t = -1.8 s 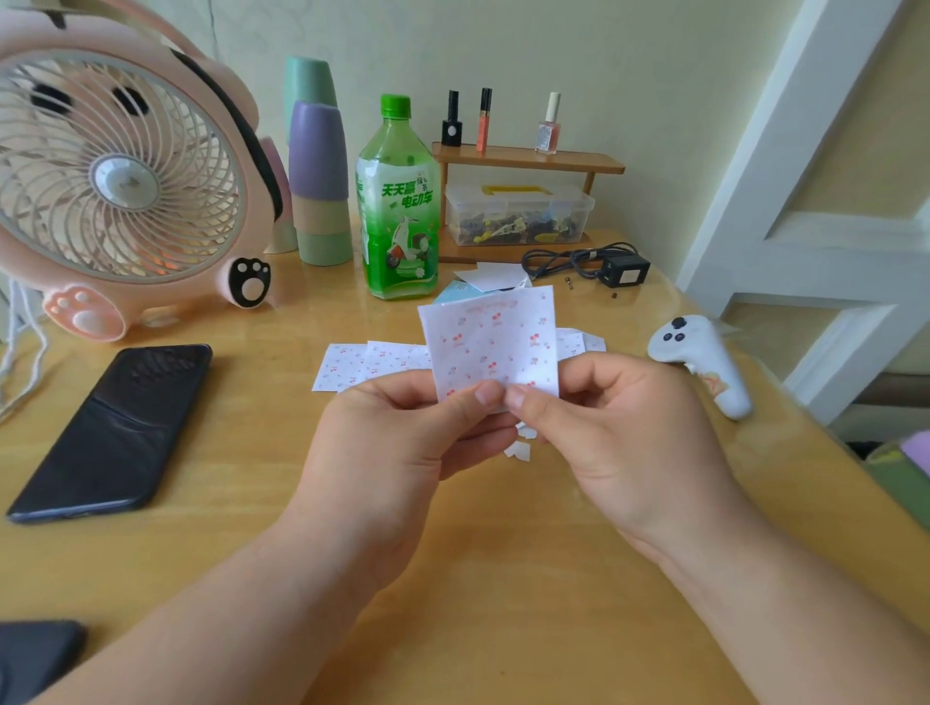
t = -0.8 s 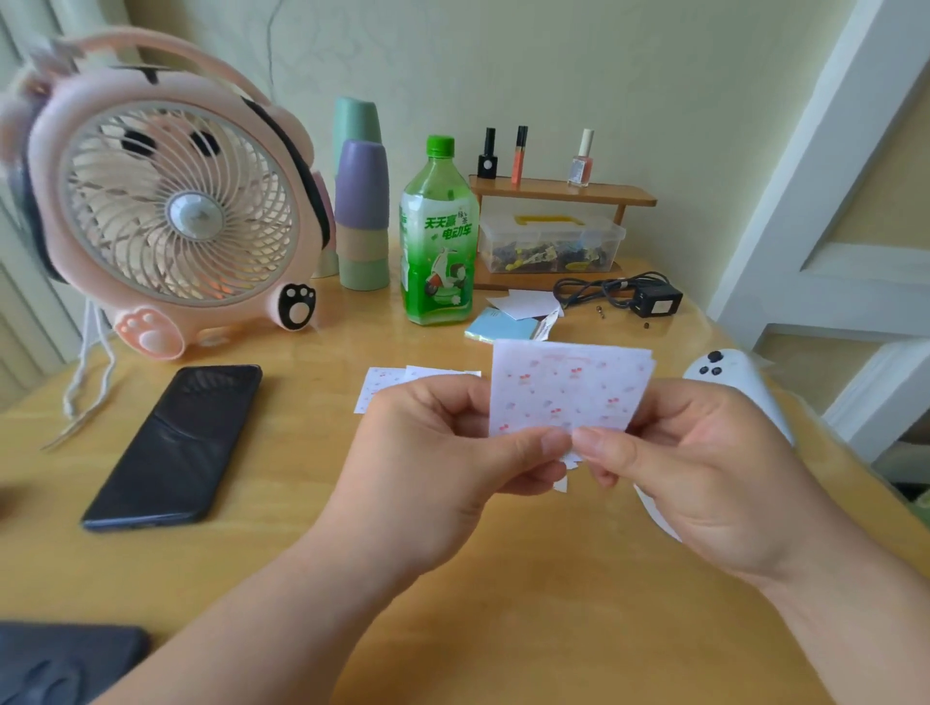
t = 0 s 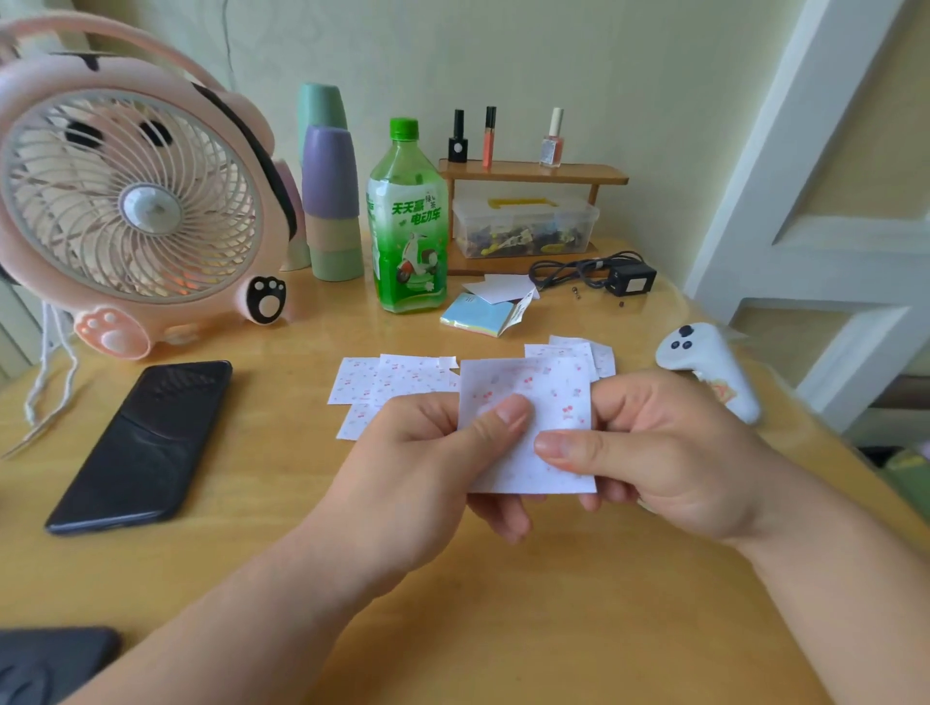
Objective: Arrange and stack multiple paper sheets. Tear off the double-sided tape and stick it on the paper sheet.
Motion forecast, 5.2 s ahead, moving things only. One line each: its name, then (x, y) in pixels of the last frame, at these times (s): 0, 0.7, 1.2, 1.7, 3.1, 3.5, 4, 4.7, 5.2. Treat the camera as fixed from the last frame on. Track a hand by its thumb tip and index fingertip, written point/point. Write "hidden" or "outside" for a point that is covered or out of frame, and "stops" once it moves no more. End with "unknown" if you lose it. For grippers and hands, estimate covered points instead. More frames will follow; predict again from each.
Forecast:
cherry-patterned paper square: (529, 424) (534, 417) (533, 412) (521, 452) (524, 407) (508, 390) (572, 361) stops
white double-sided tape roll: (640, 480) (640, 480) (640, 480) (640, 480) (640, 480) (640, 480) (640, 480) (681, 482) (706, 484)
left hand: (521, 400)/(547, 456) (533, 399)/(521, 508) (529, 409)/(524, 517) (501, 377)/(490, 454) (509, 425)/(512, 421) (497, 418)/(455, 433) (422, 389)/(431, 384) (420, 396)/(418, 374) (489, 372)/(499, 381)
right hand: (542, 446)/(553, 482) (537, 403)/(514, 482) (686, 277)/(660, 336) (525, 449)/(520, 471) (555, 431)/(539, 413) (539, 410)/(555, 406) (591, 384)/(597, 358) (531, 412)/(538, 416) (601, 467)/(605, 403)

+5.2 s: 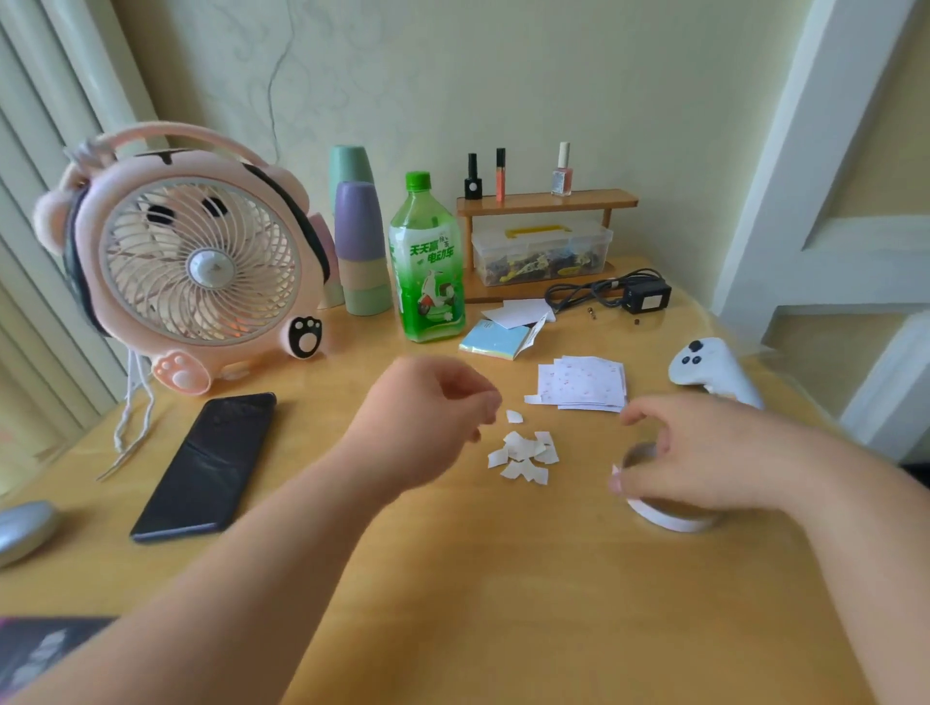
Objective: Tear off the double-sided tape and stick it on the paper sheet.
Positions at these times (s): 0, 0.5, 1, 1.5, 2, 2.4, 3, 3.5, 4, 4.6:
white double-sided tape roll: (674, 491) (571, 448) (507, 458) (479, 477) (480, 473) (613, 416) (654, 439) (694, 463) stops
small piece of double-sided tape: hidden hidden hidden hidden (467, 404) (481, 402) (512, 418) (534, 408) stops
left hand: (491, 395)/(499, 402) (542, 437)/(532, 409) (518, 412)/(523, 408) (504, 398)/(509, 397) (477, 403)/(475, 401) (494, 414)/(491, 400) (515, 466)/(528, 415) (518, 507)/(555, 412) (520, 502)/(554, 409) (507, 495)/(550, 406)
right hand: (601, 481)/(608, 420) (575, 460)/(553, 444) (509, 437)/(495, 369) (493, 413)/(485, 439) (480, 449)/(491, 484) (600, 408)/(615, 311) (527, 417)/(539, 437) (526, 410)/(531, 433) (534, 409)/(531, 431) (538, 412)/(530, 431)

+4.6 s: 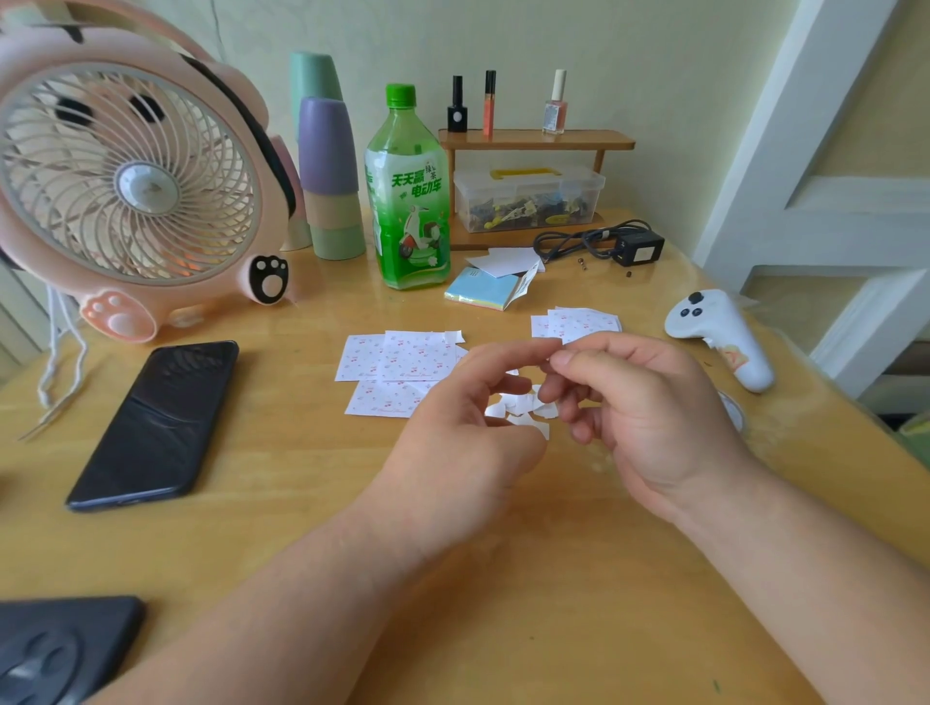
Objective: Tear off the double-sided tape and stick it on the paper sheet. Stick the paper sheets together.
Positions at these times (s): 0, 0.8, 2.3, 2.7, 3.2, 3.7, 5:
patterned paper square with white back: (420, 356) (420, 356) (420, 356) (420, 356) (415, 358) (479, 338) (562, 389)
left hand: (520, 451)/(567, 353) (517, 452)/(566, 354) (263, 256)/(337, 288) (248, 254)/(333, 284) (266, 257)/(347, 291) (342, 265)/(374, 292) (514, 395)/(499, 321)
right hand: (553, 360)/(545, 381) (552, 365)/(545, 377) (459, 320)/(432, 317) (412, 329)/(353, 265) (414, 331)/(366, 300) (509, 314)/(487, 308) (551, 359)/(551, 360)

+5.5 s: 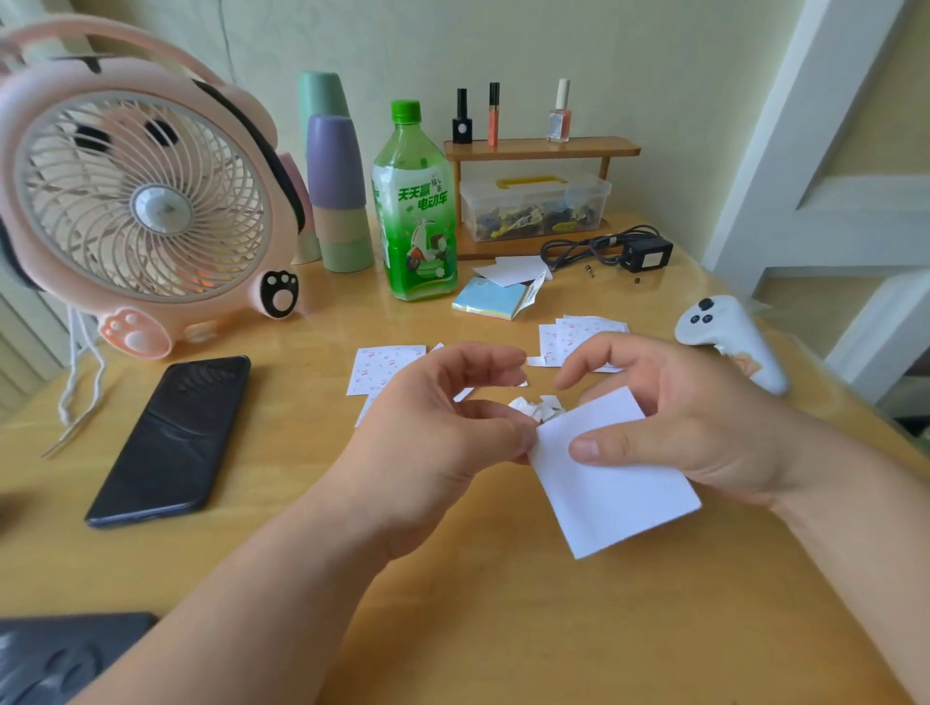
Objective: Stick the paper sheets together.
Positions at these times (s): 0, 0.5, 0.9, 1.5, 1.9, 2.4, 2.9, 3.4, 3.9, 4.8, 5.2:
patterned paper square with white back: (613, 472) (568, 403) (585, 412) (603, 392) (596, 366) (594, 349) (595, 344) (598, 347) (593, 352) (579, 379) (587, 371)
small piece of double-sided tape: hidden hidden hidden hidden hidden (520, 333) (530, 334) (533, 349) (536, 364) hidden hidden
left hand: (525, 438)/(523, 368) (502, 395)/(489, 330) (503, 395)/(499, 325) (531, 413)/(520, 318) (547, 406)/(516, 312) (527, 405)/(531, 329) (545, 390)/(540, 320) (526, 388)/(544, 338) (532, 385)/(552, 351) (537, 391)/(569, 358) (521, 405)/(567, 280)
right hand: (577, 455)/(555, 394) (533, 418)/(528, 380) (567, 417)/(551, 415) (660, 449)/(585, 394) (617, 422)/(596, 380) (621, 419)/(615, 399) (615, 439)/(624, 388) (599, 423)/(610, 391) (606, 408)/(610, 391) (628, 343)/(583, 392) (587, 346)/(544, 350)

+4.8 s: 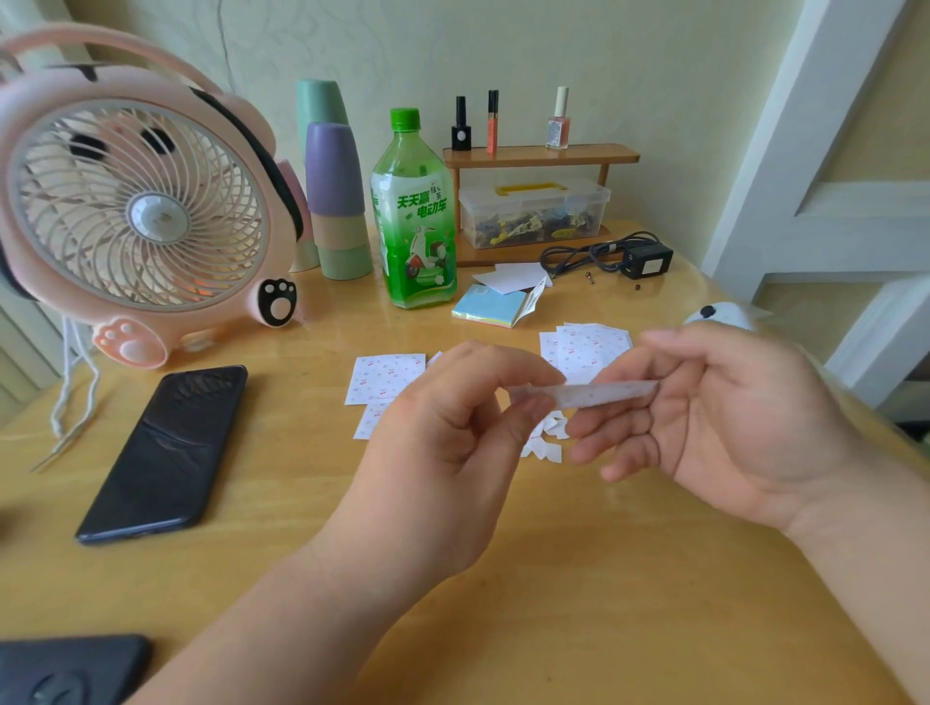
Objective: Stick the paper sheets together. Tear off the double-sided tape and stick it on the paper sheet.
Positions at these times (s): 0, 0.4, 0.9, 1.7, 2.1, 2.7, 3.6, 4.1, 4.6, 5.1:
white double-sided tape roll: (699, 454) (699, 454) (699, 454) (699, 454) (699, 454) (699, 454) (699, 454) (699, 454) (710, 440) (650, 402)
patterned paper square with white back: (584, 392) (592, 383) (598, 316) (611, 328) (552, 347) (526, 424) (536, 513) (533, 523) stops
left hand: (540, 403)/(573, 370) (523, 417)/(571, 290) (586, 485)/(610, 320) (523, 403)/(447, 299) (420, 340)/(435, 374) (490, 383)/(484, 394) (512, 384)/(495, 421) (527, 371)/(455, 448) (540, 407)/(470, 463) (507, 375)/(504, 377)
right hand: (634, 355)/(587, 405) (591, 358)/(547, 360) (574, 373)/(579, 395) (573, 386)/(560, 395) (559, 423)/(549, 424) (555, 539)/(521, 488) (558, 485)/(572, 482) (555, 458)/(597, 492) (646, 413)/(641, 385) (628, 392)/(603, 340)

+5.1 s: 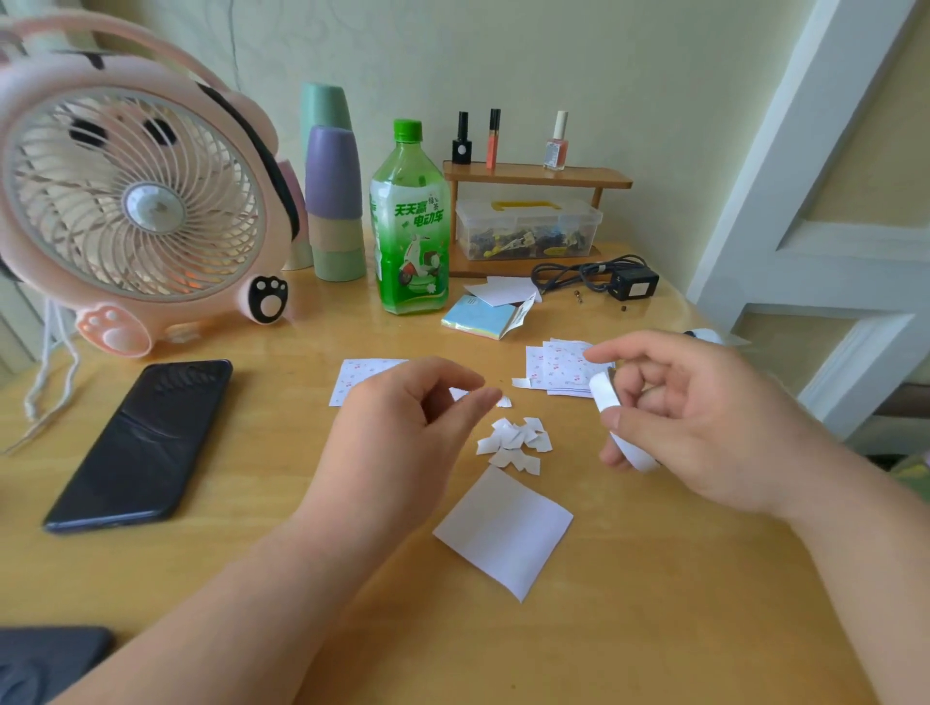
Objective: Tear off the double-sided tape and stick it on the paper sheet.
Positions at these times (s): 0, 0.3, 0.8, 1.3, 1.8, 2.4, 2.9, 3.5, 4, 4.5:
white double-sided tape roll: (625, 420) (550, 431) (554, 452) (542, 448) (530, 479) (522, 484) (508, 447) (679, 482) hidden hidden
small piece of double-sided tape: hidden hidden hidden hidden hidden hidden (442, 369) (491, 392) (539, 391) (560, 386)
left hand: (492, 386)/(488, 387) (496, 380)/(510, 356) (531, 404)/(535, 390) (546, 384)/(552, 372) (524, 380)/(539, 382) (524, 380)/(521, 381) (456, 371)/(450, 371) (505, 413)/(511, 399) (491, 468)/(552, 400) (509, 489)/(579, 399)
right hand: (607, 410)/(586, 357) (549, 427)/(533, 358) (534, 417)/(519, 379) (535, 396)/(517, 414) (517, 408)/(494, 428) (507, 402)/(526, 461) (493, 438)/(495, 464) (597, 463)/(616, 386) (539, 402)/(553, 422) (563, 386)/(553, 421)

